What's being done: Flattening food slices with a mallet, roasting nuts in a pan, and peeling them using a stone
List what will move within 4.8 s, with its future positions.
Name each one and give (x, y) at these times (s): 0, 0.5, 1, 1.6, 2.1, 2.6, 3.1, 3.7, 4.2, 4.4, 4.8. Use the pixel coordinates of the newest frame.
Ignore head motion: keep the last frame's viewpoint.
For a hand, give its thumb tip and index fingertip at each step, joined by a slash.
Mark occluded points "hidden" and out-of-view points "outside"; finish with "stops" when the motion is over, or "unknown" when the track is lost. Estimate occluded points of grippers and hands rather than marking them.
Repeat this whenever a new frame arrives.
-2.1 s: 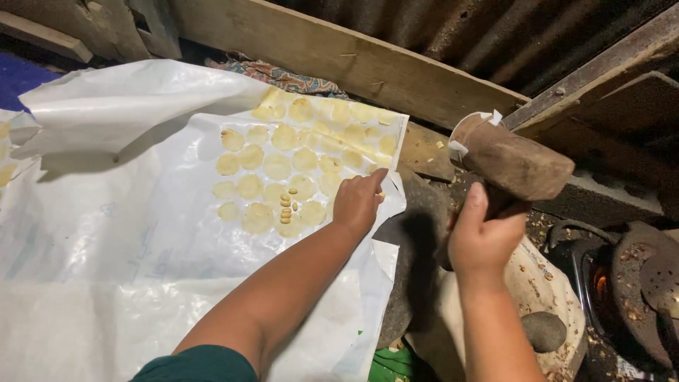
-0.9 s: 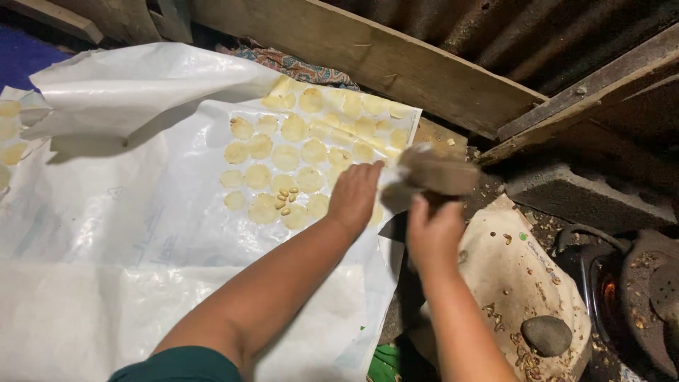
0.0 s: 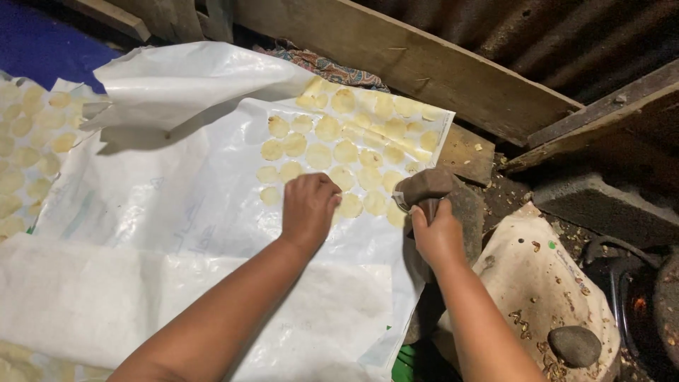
dark mallet: (425, 193) (396, 226) (392, 227) (391, 249) (447, 192) (407, 205) (432, 201) (391, 217) (385, 218) (381, 213) (474, 203)
left hand: (340, 204)/(338, 198) (353, 197)/(357, 188) (335, 179)/(336, 176) (352, 230)/(352, 194) (349, 183)/(345, 171) (354, 189)/(354, 186) (357, 203)/(360, 187) (352, 218)/(352, 207) (350, 209)/(353, 192) (322, 206)/(325, 201) (343, 227)/(348, 209)
right hand: (417, 209)/(442, 208) (396, 245)/(420, 249) (383, 246)/(407, 240) (388, 264)/(415, 253) (425, 207)/(448, 208) (397, 218)/(421, 215) (406, 226)/(425, 222) (379, 235)/(396, 239) (385, 239)/(411, 240) (375, 242)/(398, 239) (421, 227)/(437, 232)

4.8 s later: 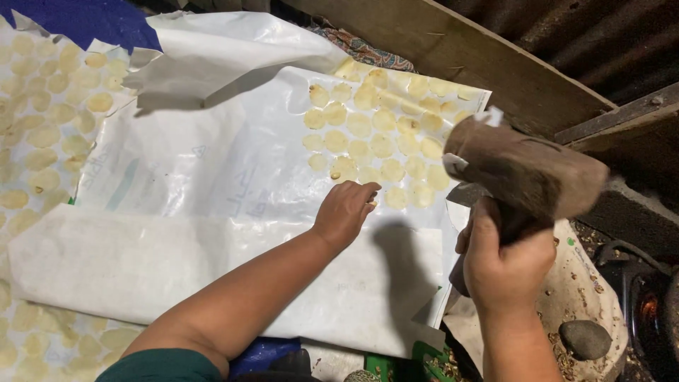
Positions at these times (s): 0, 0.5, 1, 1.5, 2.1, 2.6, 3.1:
dark mallet: (518, 186) (404, 209) (379, 211) (379, 209) (449, 172) (448, 180) (452, 180)
white plastic sheet with flattened chips: (263, 186) (263, 186) (263, 186) (260, 201) (264, 188) stops
left hand: (371, 209)/(377, 191) (342, 195)/(348, 191) (337, 185)/(341, 162) (338, 170)/(319, 139) (348, 159)/(328, 130) (365, 289)/(356, 292) (360, 255)/(355, 203)
right hand: (462, 206)/(477, 212) (388, 220)/(408, 229) (375, 234)/(399, 225) (374, 227)/(398, 218) (435, 191)/(457, 192) (436, 198)/(455, 201) (440, 196)/(457, 201)

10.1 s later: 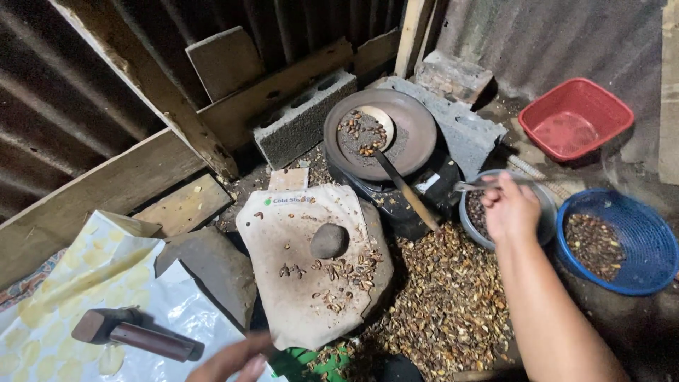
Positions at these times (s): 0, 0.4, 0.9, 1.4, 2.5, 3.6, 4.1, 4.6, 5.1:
perforated ladle with wooden handle: (384, 160) (384, 160) (383, 153) (414, 131) (598, 194) (629, 293) (641, 294) (649, 252) (482, 157)
wire skimmer strainer: (594, 175) (443, 102) (294, 111) (328, 150) (353, 167) stops
left hand: (261, 361)/(271, 345) (364, 224)/(383, 238) (288, 212)/(302, 224) (318, 213)/(317, 228) unknown
right hand: (509, 176)/(506, 173) (378, 204)/(375, 204) (412, 194)/(415, 188) (454, 189)/(455, 180) (572, 308)/(592, 272) (676, 345)/(663, 345) outside/(677, 353) outside (553, 206)/(538, 194)

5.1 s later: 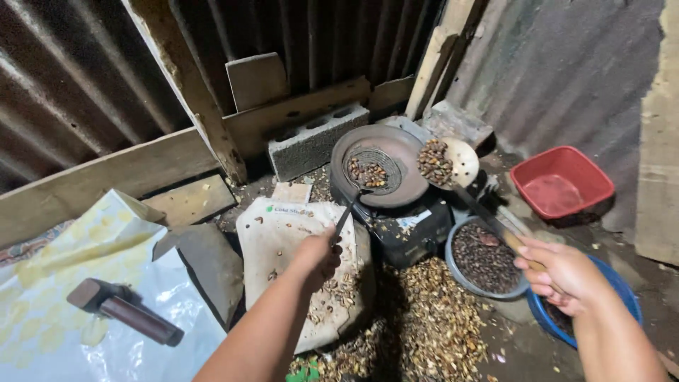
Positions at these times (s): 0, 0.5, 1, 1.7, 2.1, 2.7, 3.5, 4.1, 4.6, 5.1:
perforated ladle with wooden handle: (471, 199) (430, 169) (404, 187) (405, 176) (471, 175) (570, 301) (459, 281) stops
wire skimmer strainer: (359, 193) (367, 170) (364, 158) (360, 149) (359, 177) (375, 191) (392, 173) (391, 183) (378, 180) (378, 180)
left hand: (330, 229)/(342, 241) (321, 222)/(332, 233) (313, 203)/(330, 218) (304, 200)/(322, 213) (324, 230)/(338, 240) (381, 275)/(384, 289) (286, 286)/(286, 262) (326, 328)/(329, 320) (337, 334)/(338, 339) (308, 312)/(313, 310)
right hand: (527, 252)/(516, 240) (452, 219)/(454, 202) (442, 224)/(436, 214) (434, 241)/(435, 216) (465, 265)/(476, 239) (465, 336)/(444, 337) (448, 227)/(444, 219) (468, 230)/(462, 221) (383, 172)/(382, 174) (363, 167)/(369, 158)

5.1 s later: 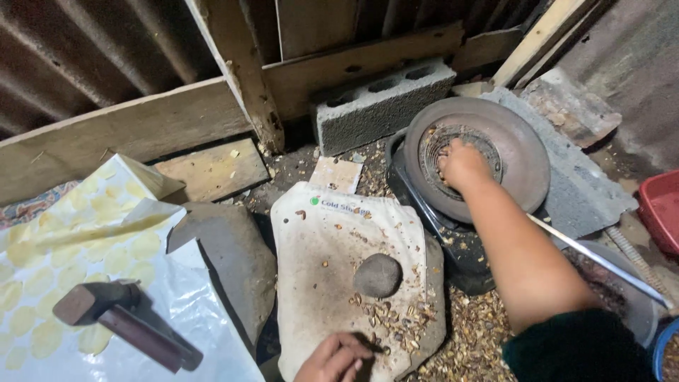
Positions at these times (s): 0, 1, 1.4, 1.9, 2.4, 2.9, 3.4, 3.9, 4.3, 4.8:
round grey stone: (378, 276) (375, 286) (412, 285) (371, 280) (370, 284) (365, 276) (364, 270) (354, 268) (346, 281) (354, 283)
left hand: (361, 362)/(367, 358) (322, 287)/(330, 287) (346, 298)/(345, 285) (348, 294)/(343, 280) (340, 291)/(334, 287) (328, 297)/(325, 283) (339, 296)/(332, 282) (323, 298)/(321, 287) (329, 301)/(319, 280) (326, 302)/(322, 292)
right hand: (445, 159)/(454, 146) (381, 323)/(360, 288) (399, 296)/(406, 270) (364, 300)/(359, 271) (361, 304)/(365, 275) (354, 297)/(351, 268) (352, 295)/(348, 265) (348, 290)/(346, 264) (340, 302)/(335, 272) (347, 304)/(342, 278)

